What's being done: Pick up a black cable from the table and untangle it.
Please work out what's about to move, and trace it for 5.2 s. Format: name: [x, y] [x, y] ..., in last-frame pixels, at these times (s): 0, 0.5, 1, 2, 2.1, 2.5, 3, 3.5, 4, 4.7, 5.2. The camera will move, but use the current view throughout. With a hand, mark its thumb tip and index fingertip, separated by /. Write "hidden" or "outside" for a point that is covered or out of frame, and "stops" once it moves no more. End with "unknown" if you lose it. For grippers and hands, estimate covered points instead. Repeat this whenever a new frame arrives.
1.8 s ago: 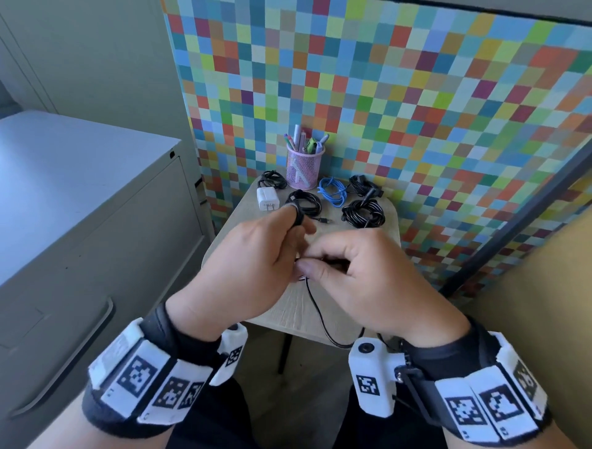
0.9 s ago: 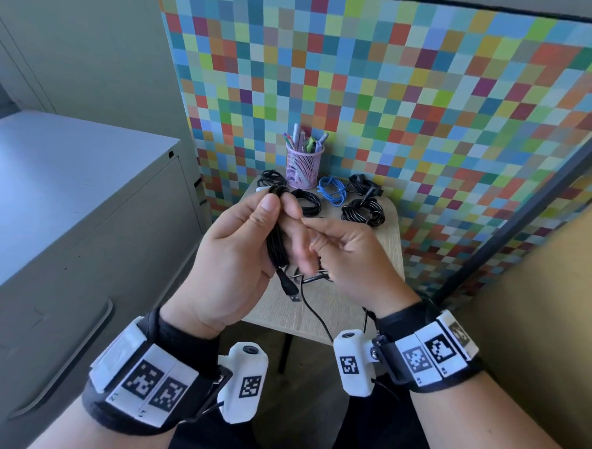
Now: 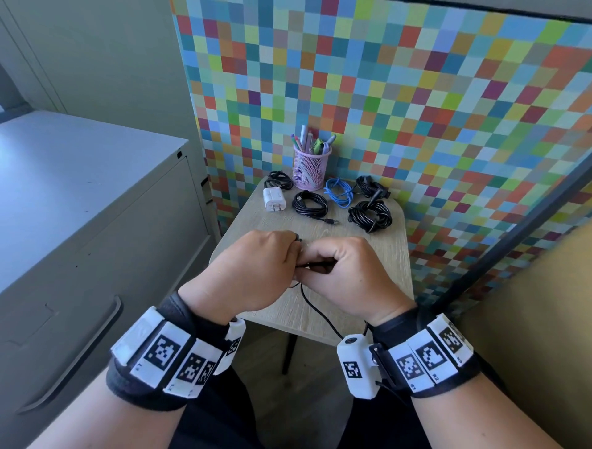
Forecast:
thin black USB cable: [300, 250] [287, 230] [274, 188] [257, 186] [245, 181] [230, 188] [200, 175] [246, 184] [253, 220] [210, 176] [242, 173]
thick black HDMI cable: [357, 275] [357, 275] [329, 228] [295, 244] [297, 241] [292, 258] [304, 255] [304, 258] [312, 258] [297, 264] [297, 264]
left hand: [294, 240]/[284, 266] [289, 231]/[293, 252] [274, 196]/[293, 211] [257, 188]/[276, 199] [246, 184]/[266, 194] [233, 188]/[251, 196] [206, 176]/[229, 184] [251, 189]/[270, 203] [256, 218]/[269, 229] [218, 177]/[244, 189] [248, 180]/[265, 201]
right hand: [294, 272]/[292, 270] [308, 269]/[303, 239] [327, 250]/[321, 234] [300, 259]/[305, 253] [300, 257]/[302, 244] [303, 278]/[296, 273] [318, 267]/[305, 255] [298, 278]/[301, 256] [333, 228]/[320, 231] [314, 255]/[308, 228] [310, 247]/[293, 233]

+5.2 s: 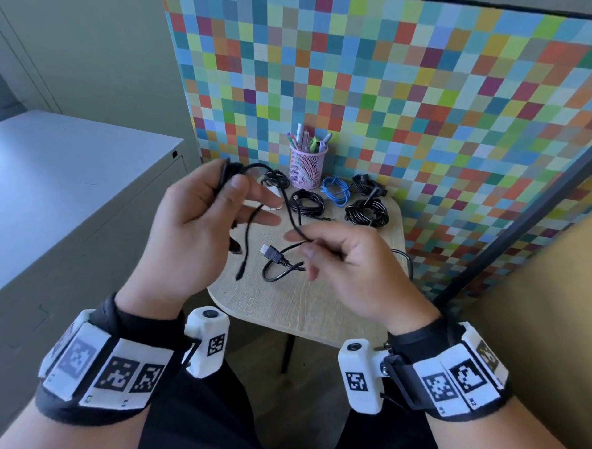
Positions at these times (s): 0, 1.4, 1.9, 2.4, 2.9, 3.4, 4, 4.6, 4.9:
thin black USB cable: [235, 172] [277, 236] [310, 244] [308, 231] [266, 188] [290, 240] [301, 248] [292, 224] [287, 229]
left hand: [240, 179]/[258, 200] [280, 210]/[304, 200] [303, 253]/[304, 277] [295, 227]/[315, 261] [272, 199]/[292, 206] [285, 219]/[284, 269] [285, 224]/[298, 274] [271, 191]/[277, 230] [272, 194]/[278, 232]
right hand: [305, 246]/[288, 232] [286, 271]/[288, 292] [305, 279]/[304, 290] [336, 222]/[323, 219] [277, 268]/[277, 285] [307, 222]/[300, 217] [307, 221]/[291, 218] [287, 241]/[276, 236] [294, 246]/[296, 218]

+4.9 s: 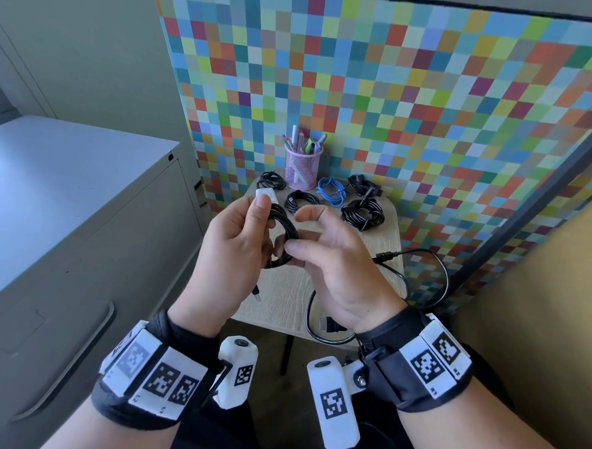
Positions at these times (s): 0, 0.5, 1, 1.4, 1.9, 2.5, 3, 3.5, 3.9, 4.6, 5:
thin black USB cable: [282, 230] [285, 225] [284, 224] [276, 211] [280, 216] [296, 218] [293, 214] [303, 211] [307, 214] [286, 235] [287, 238]
left hand: [266, 195]/[273, 232] [255, 194]/[265, 228] [247, 185]/[260, 217] [230, 177]/[251, 199] [238, 182]/[260, 211] [270, 202]/[288, 215] [265, 202]/[280, 212] [275, 217]/[272, 191] [277, 215]/[272, 190] [270, 243]/[270, 242] [269, 243]/[268, 250]
right hand: [289, 246]/[290, 219] [284, 240]/[294, 229] [312, 223]/[299, 214] [299, 241]/[292, 231] [284, 243]/[276, 231] [304, 229]/[313, 186] [295, 244]/[301, 216] [309, 238]/[310, 220] [317, 246]/[307, 227] [295, 260]/[290, 227] [299, 257]/[298, 236]

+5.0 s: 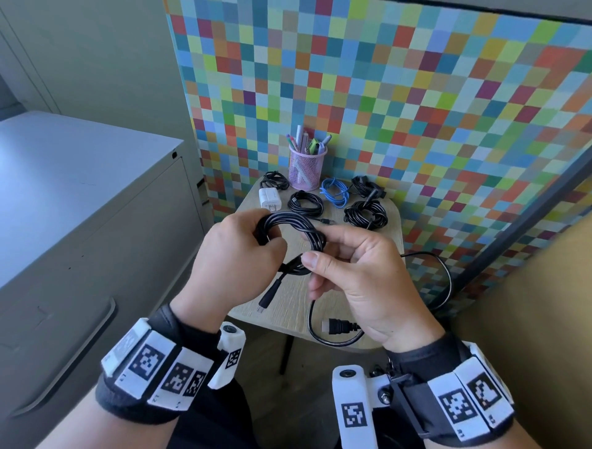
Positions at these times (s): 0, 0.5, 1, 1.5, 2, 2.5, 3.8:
thin black USB cable: [291, 239] [311, 220] [299, 217] [277, 229] stops
thick black HDMI cable: [342, 326] [342, 326] [342, 326] [342, 326] [345, 287] [318, 287] [371, 277]
left hand: [273, 243]/[272, 250] [306, 245]/[297, 239] [293, 240]/[293, 226] [268, 242]/[258, 216] [326, 268]/[325, 246] [277, 264]/[285, 269] [317, 211]/[325, 232]
right hand: [303, 258]/[303, 236] [328, 236]/[329, 224] [344, 248]/[349, 211] [379, 337]/[363, 287] [348, 292]/[343, 287] [324, 283]/[321, 280] [354, 229]/[333, 259]

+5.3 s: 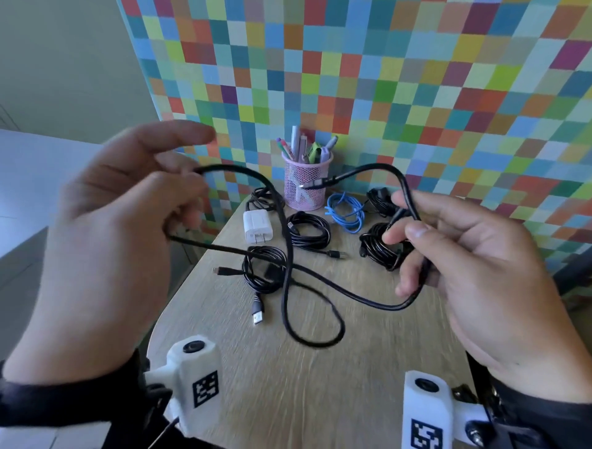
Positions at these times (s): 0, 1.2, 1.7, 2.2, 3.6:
thick black HDMI cable: [301, 267] [345, 317] [332, 303] [319, 328] [309, 269]
left hand: [196, 189]/[207, 145] [274, 206]/[351, 216] unknown
right hand: [414, 224]/[397, 195] [375, 239]/[347, 231] [325, 305]/[342, 333] [297, 341]/[294, 343] [324, 312]/[314, 340]

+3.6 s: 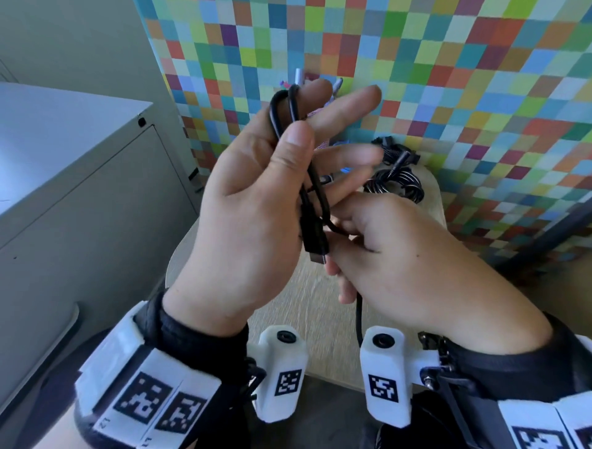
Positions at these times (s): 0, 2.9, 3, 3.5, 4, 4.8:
thick black HDMI cable: [310, 190] [343, 240] [330, 242] [307, 171] [338, 235] [337, 209]
left hand: [303, 128]/[334, 103] [364, 236]/[347, 278] [361, 271]/[336, 285] [323, 170]/[317, 208] [353, 181]/[356, 282] [328, 146]/[313, 206]
right hand: [324, 228]/[315, 250] [382, 177]/[385, 203] [428, 153]/[414, 176] [351, 221]/[343, 177] [367, 190]/[346, 154] [357, 201]/[342, 157]

